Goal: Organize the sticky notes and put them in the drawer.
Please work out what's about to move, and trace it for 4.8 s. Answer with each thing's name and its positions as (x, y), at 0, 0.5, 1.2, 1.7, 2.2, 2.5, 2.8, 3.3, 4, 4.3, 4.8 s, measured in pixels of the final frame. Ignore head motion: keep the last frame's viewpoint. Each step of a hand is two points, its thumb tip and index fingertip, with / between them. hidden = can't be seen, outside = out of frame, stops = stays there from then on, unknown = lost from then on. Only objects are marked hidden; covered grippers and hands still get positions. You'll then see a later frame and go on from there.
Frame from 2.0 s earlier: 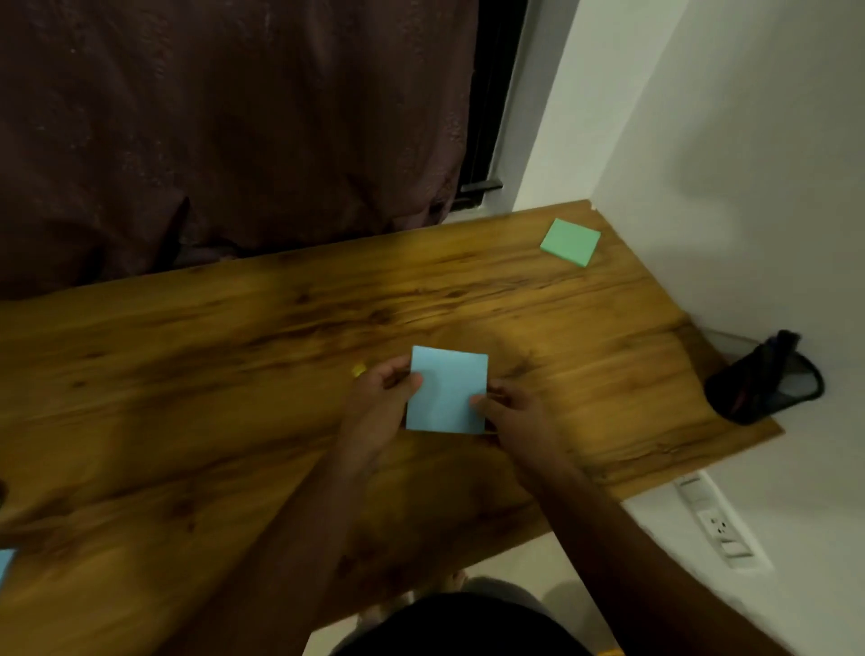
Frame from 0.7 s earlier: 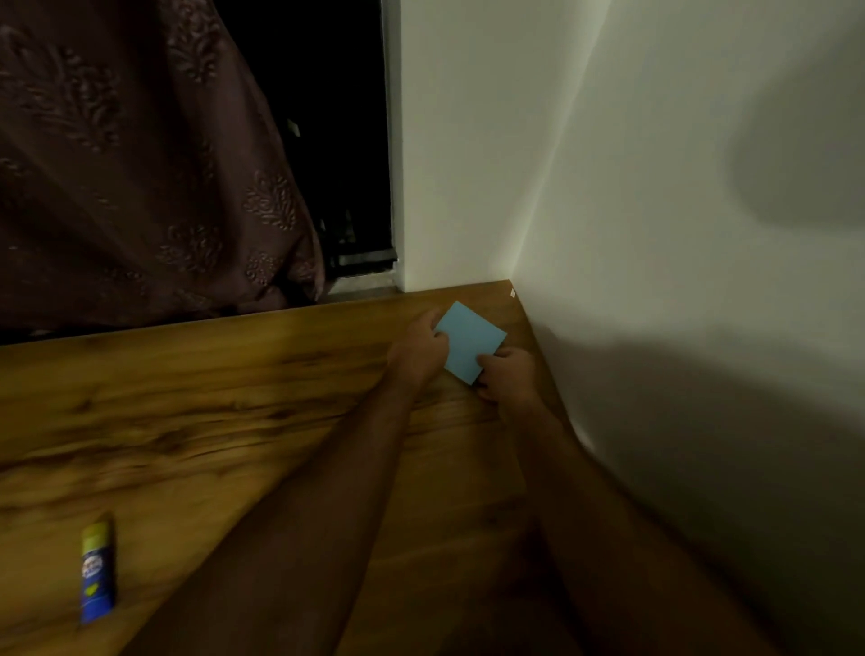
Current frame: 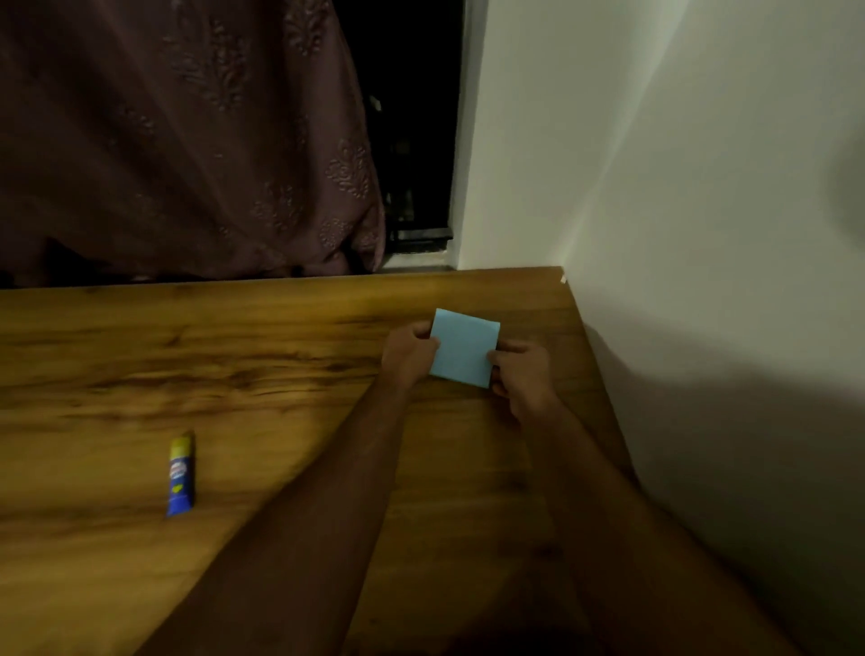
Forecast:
blue sticky note pad: (464, 348) (249, 419) outside outside outside outside outside outside outside outside outside
left hand: (436, 337)/(435, 324) (201, 433)/(208, 409) outside outside outside outside outside outside outside outside outside
right hand: (491, 358)/(494, 346) (279, 415)/(294, 392) outside outside outside outside outside outside outside outside outside

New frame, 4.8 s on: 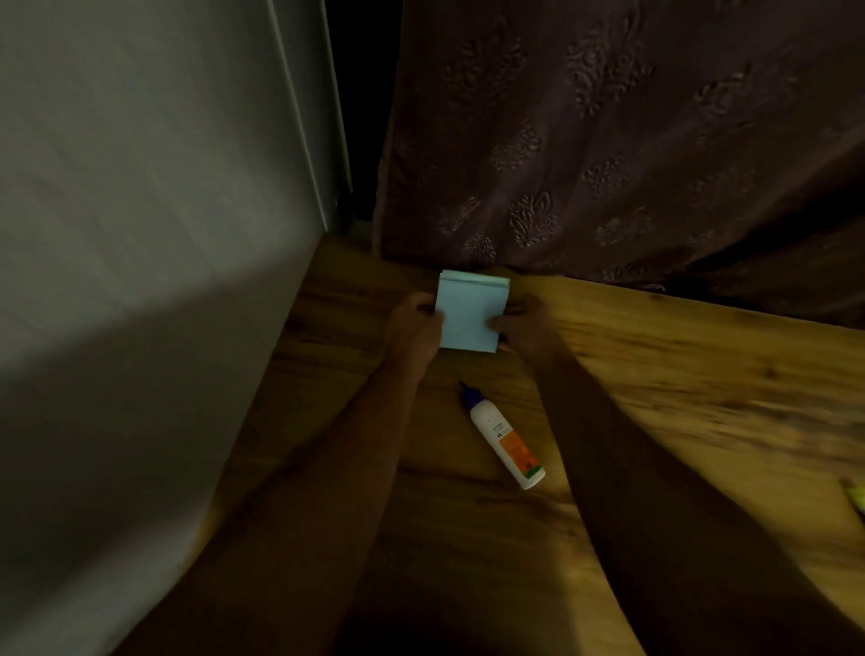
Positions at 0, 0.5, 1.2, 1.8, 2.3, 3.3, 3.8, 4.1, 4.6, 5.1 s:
blue sticky note pad: (470, 315) (633, 406) (692, 543) (681, 571) stops
left hand: (441, 309)/(432, 298) (594, 400)/(592, 366) (668, 548)/(641, 511) (656, 581)/(641, 567) outside outside/(428, 620) outside outside outside outside
right hand: (486, 325)/(498, 311) (654, 423)/(665, 404) (732, 568)/(729, 540) (727, 590)/(724, 568) outside outside/(598, 650) outside outside outside outside

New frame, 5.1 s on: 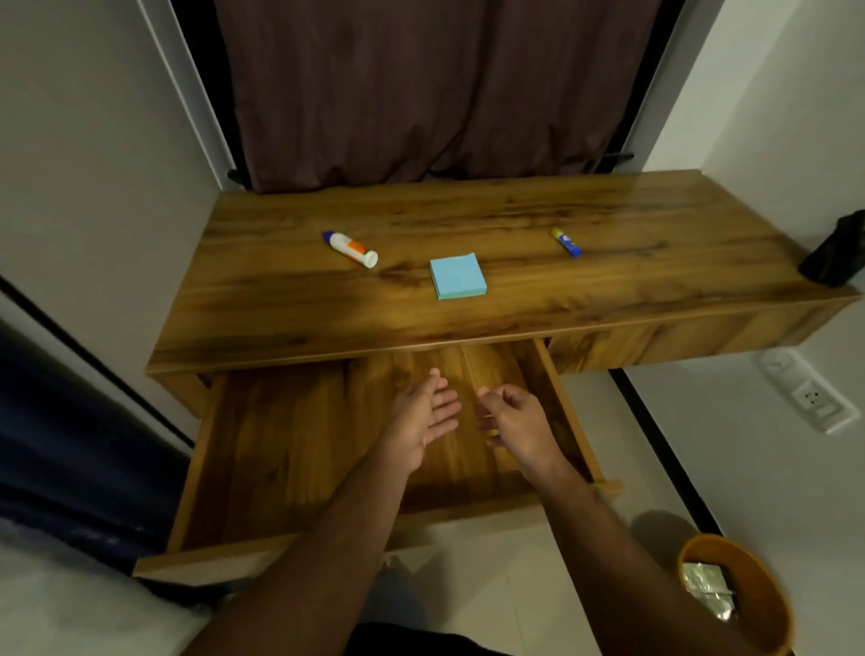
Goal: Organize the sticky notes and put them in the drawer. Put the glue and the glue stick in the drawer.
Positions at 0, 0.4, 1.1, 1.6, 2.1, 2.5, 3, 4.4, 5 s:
blue sticky note pad: (458, 275) (458, 275) (459, 277) (484, 330) (503, 416) (520, 453) (531, 461) (523, 456) (523, 456)
left hand: (439, 374)/(451, 384) (422, 291)/(418, 299) (447, 270)/(434, 276) (469, 334)/(457, 328) (493, 430)/(483, 416) (503, 461)/(492, 443) (513, 467)/(498, 445) (361, 237)/(351, 254) (370, 238)/(349, 250)
right hand: (480, 388)/(478, 406) (484, 325)/(482, 335) (474, 271)/(482, 271) (512, 328)/(513, 321) (537, 404)/(533, 395) (531, 398)/(529, 383) (543, 402)/(538, 402) (424, 305)/(422, 302) (426, 307)/(421, 299)

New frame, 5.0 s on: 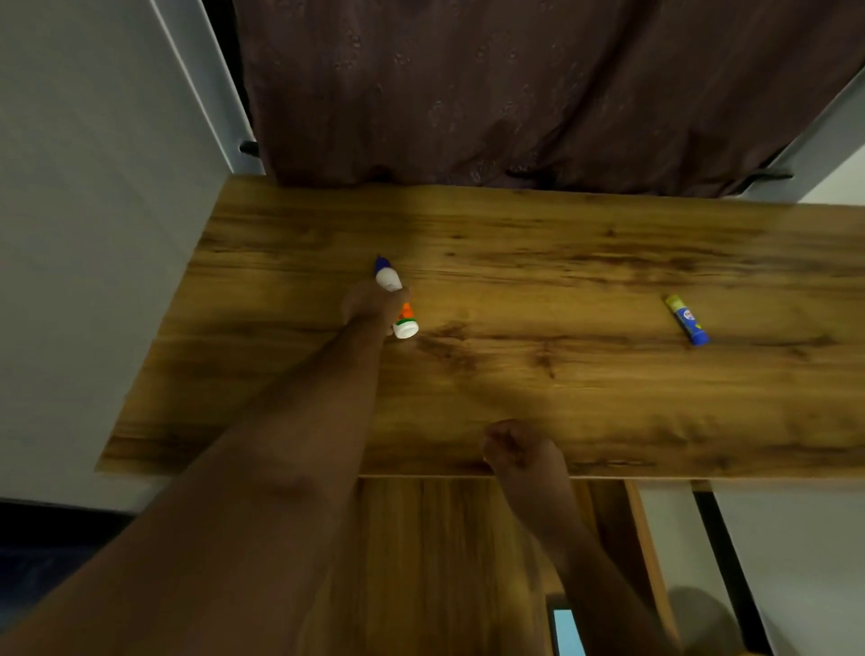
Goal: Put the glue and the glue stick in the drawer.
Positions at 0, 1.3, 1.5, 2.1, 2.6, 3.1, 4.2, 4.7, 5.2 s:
white glue bottle with blue cap: (396, 299) (685, 318) (676, 321) (646, 332) (562, 481) (526, 556) (540, 535) (541, 535) (551, 533)
blue and yellow glue stick: (687, 319) (686, 318) (683, 319) (723, 320) (657, 481) (624, 562) hidden hidden hidden
left hand: (414, 289)/(385, 294) (707, 303)/(703, 300) (697, 305)/(694, 303) (680, 318)/(678, 311) (589, 482)/(587, 466) (545, 561)/(528, 540) (562, 532)/(525, 527) (565, 535)/(528, 526) (566, 562)/(530, 548)
right hand: (484, 441)/(481, 439) (694, 326)/(706, 318) (697, 328)/(699, 317) (734, 355)/(731, 340) (659, 525)/(654, 506) (631, 606)/(634, 598) (593, 558)/(594, 552) stops

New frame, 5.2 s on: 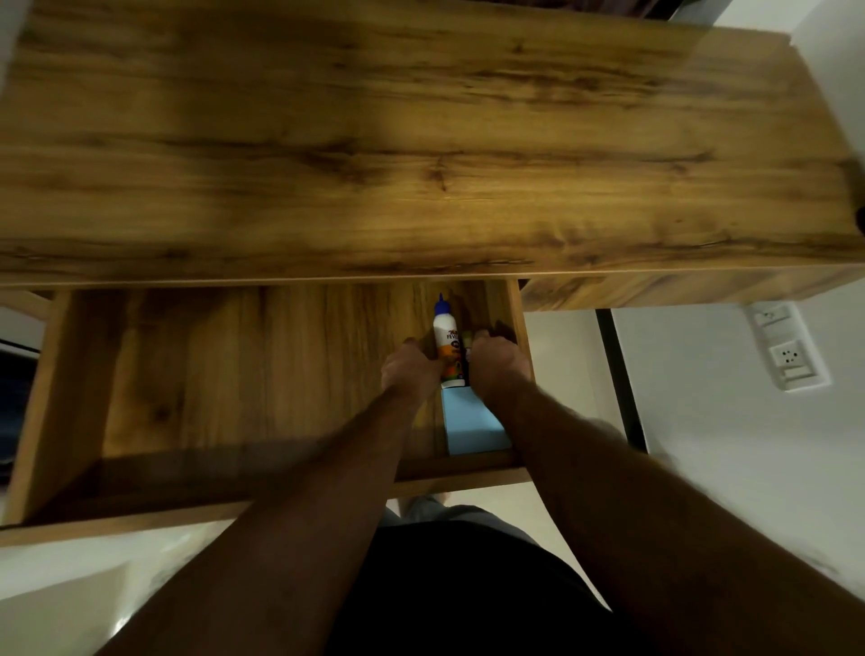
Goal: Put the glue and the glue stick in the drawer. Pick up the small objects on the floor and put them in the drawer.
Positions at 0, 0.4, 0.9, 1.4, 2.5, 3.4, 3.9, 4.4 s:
left hand: (455, 355)/(427, 352) (453, 357)/(419, 349) (437, 361)/(411, 348) (407, 390)/(398, 378) outside outside outside outside
right hand: (476, 351)/(480, 345) (479, 353)/(479, 345) (459, 361)/(467, 348) (423, 400)/(445, 385) outside outside outside outside

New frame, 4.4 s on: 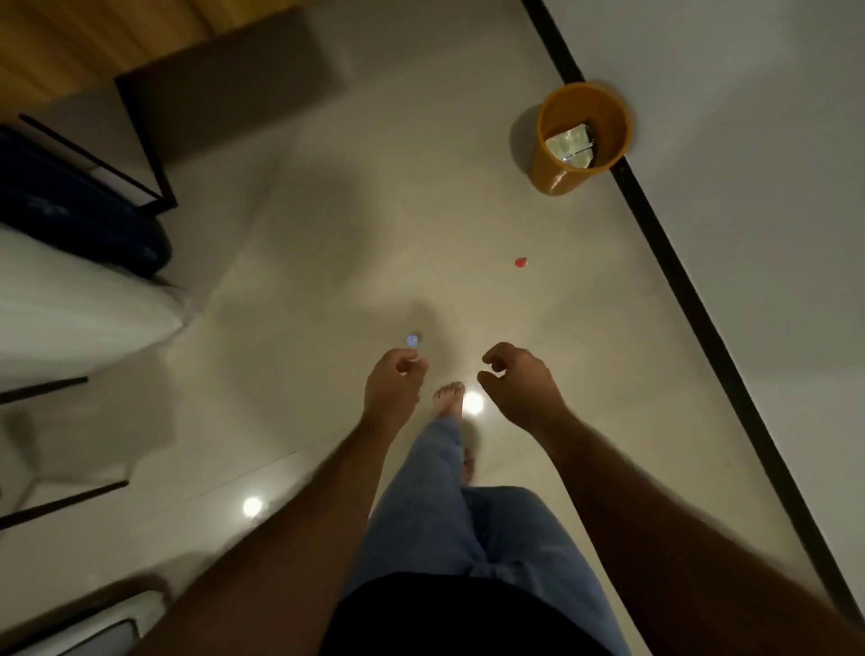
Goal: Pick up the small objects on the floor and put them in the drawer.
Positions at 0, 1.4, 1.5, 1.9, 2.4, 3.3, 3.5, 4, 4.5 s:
small round blue object: (412, 341) (412, 337) (411, 337) (449, 314) (484, 292) (477, 298) (476, 278) (422, 137) outside
small red keychain: (520, 262) (520, 262) (520, 262) (520, 262) (520, 262) (505, 299) (501, 280) (504, 118) outside
left hand: (423, 361)/(420, 358) (422, 337)/(405, 333) (417, 337)/(407, 333) (455, 314)/(448, 308) (489, 295)/(487, 287) (489, 302)/(483, 293) (491, 280)/(482, 270) (446, 157)/(433, 117) (262, 3)/outside
right hand: (481, 372)/(484, 358) (453, 334)/(452, 326) (456, 332)/(455, 324) (475, 318)/(476, 309) (515, 280)/(513, 266) (503, 303)/(500, 295) (497, 283)/(499, 275) (498, 128)/(494, 103) outside

